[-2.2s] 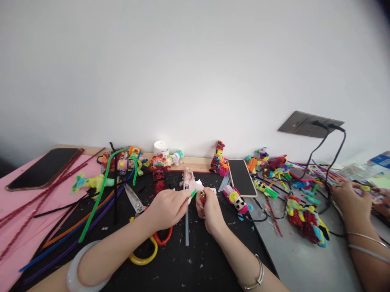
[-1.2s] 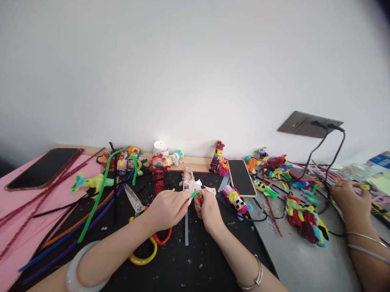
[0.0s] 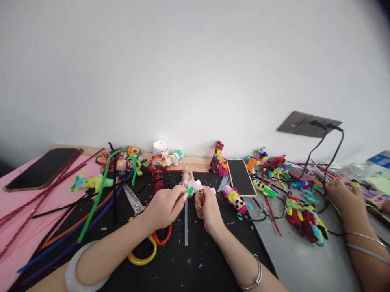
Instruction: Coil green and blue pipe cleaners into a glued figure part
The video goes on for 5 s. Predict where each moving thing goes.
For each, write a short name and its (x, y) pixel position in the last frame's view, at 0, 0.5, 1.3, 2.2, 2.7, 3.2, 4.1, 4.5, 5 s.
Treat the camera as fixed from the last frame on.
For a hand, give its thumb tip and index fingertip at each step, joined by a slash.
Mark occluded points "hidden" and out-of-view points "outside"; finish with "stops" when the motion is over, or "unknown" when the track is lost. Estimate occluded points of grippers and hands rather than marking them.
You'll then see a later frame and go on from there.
left hand: (184, 196)/(187, 196) (185, 198)/(188, 200) (185, 199)/(188, 201) (185, 198)/(187, 201) (184, 199)/(187, 201) (184, 199)/(187, 201) (184, 198)/(187, 201) (184, 199)/(187, 201) (183, 188)/(184, 193)
right hand: (203, 185)/(200, 204) (200, 190)/(201, 204) (200, 190)/(201, 205) (199, 191)/(199, 206) (199, 186)/(199, 207) (199, 191)/(200, 206) (199, 190)/(200, 206) (198, 192)/(200, 206) (200, 186)/(199, 206)

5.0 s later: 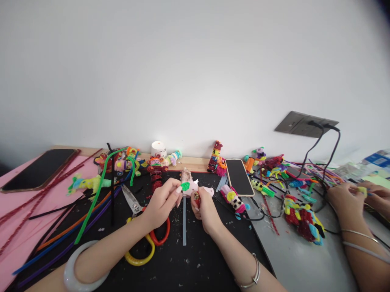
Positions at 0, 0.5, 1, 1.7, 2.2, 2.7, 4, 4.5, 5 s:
red patterned lighter: (197, 200) (197, 200) (197, 199) (198, 199) (198, 199) (204, 193) (204, 190) (203, 191) (202, 195)
left hand: (181, 188)/(182, 193) (187, 191)/(187, 197) (187, 191)/(187, 198) (187, 191)/(187, 198) (187, 191)/(187, 197) (183, 187)/(184, 189) (187, 188)/(185, 193) (189, 191)/(191, 192) (181, 190)/(182, 198)
right hand: (198, 186)/(197, 206) (199, 190)/(198, 206) (198, 191)/(198, 206) (198, 190)/(198, 206) (200, 188)/(199, 204) (202, 190)/(199, 189) (193, 190)/(195, 188) (192, 191)/(195, 189) (204, 185)/(195, 192)

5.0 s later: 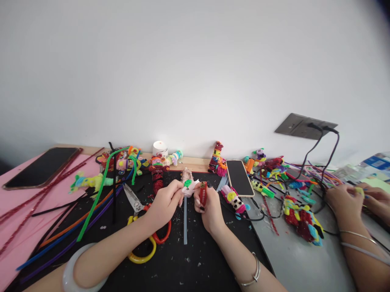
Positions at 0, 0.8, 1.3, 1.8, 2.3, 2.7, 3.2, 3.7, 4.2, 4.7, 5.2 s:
small green pipe cleaner coil: (188, 183) (194, 192) (194, 192) (194, 193) (194, 195) (195, 193) (194, 193) (193, 194) (192, 196) (190, 196) (189, 197)
red patterned lighter: (203, 195) (200, 198) (200, 198) (200, 199) (201, 200) (200, 199) (200, 199) (201, 200) (197, 202) stops
left hand: (183, 190)/(183, 197) (187, 199)/(191, 198) (188, 199)/(190, 198) (188, 200)/(190, 200) (188, 202)/(190, 203) (188, 201)/(189, 202) (188, 201)/(189, 202) (188, 201)/(189, 202) (185, 204)/(187, 204) (183, 204)/(183, 207) (183, 203)/(183, 207)
right hand: (205, 184)/(197, 191) (203, 189)/(201, 205) (203, 186)/(201, 205) (202, 189)/(201, 206) (202, 188)/(200, 207) (203, 188)/(200, 208) (202, 190)/(201, 205) (202, 186)/(199, 208) (198, 190)/(197, 209) (196, 195)/(196, 209) (194, 196)/(195, 211)

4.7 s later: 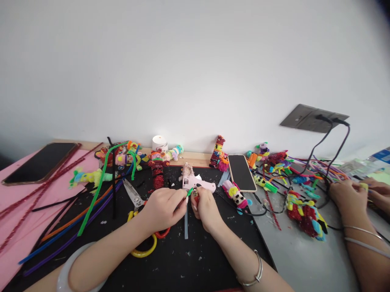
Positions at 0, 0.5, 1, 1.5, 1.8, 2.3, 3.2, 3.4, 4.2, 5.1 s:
small green pipe cleaner coil: (190, 191) (189, 192) (189, 191) (188, 192) (189, 193) (185, 182) (191, 182) (188, 184) (186, 188) (187, 187)
red patterned lighter: (196, 197) (195, 197) (195, 198) (195, 197) (196, 197) (204, 187) (205, 188) (201, 187) (198, 190) (199, 190)
left hand: (184, 199)/(183, 203) (184, 198)/(183, 202) (183, 198)/(183, 202) (182, 198)/(183, 201) (183, 199)/(184, 203) (182, 189)/(182, 195) (185, 188)/(183, 185) (182, 183)/(181, 180) (182, 188)/(182, 187) (184, 188)/(183, 188)
right hand: (196, 190)/(197, 204) (195, 191)/(196, 206) (196, 189)/(197, 206) (196, 190)/(196, 206) (197, 186)/(197, 207) (195, 186)/(192, 187) (193, 186)/(193, 186) (191, 189)/(191, 187) (191, 192)/(190, 190) (191, 190)/(192, 187)

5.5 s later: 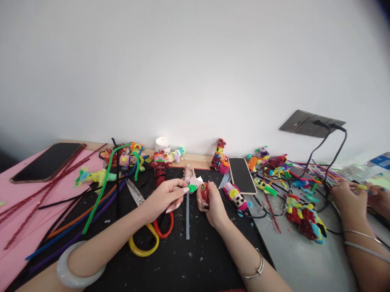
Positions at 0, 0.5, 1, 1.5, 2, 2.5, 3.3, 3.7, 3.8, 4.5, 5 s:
red patterned lighter: (205, 194) (200, 197) (200, 196) (199, 196) (199, 197) (200, 198) (200, 197) (199, 196) stops
right hand: (206, 180)/(201, 199) (201, 187)/(200, 204) (200, 187)/(200, 205) (200, 187)/(200, 206) (198, 189)/(199, 206) (200, 188)/(200, 205) (201, 185)/(199, 204) (200, 188)/(200, 205) (200, 188)/(200, 205) stops

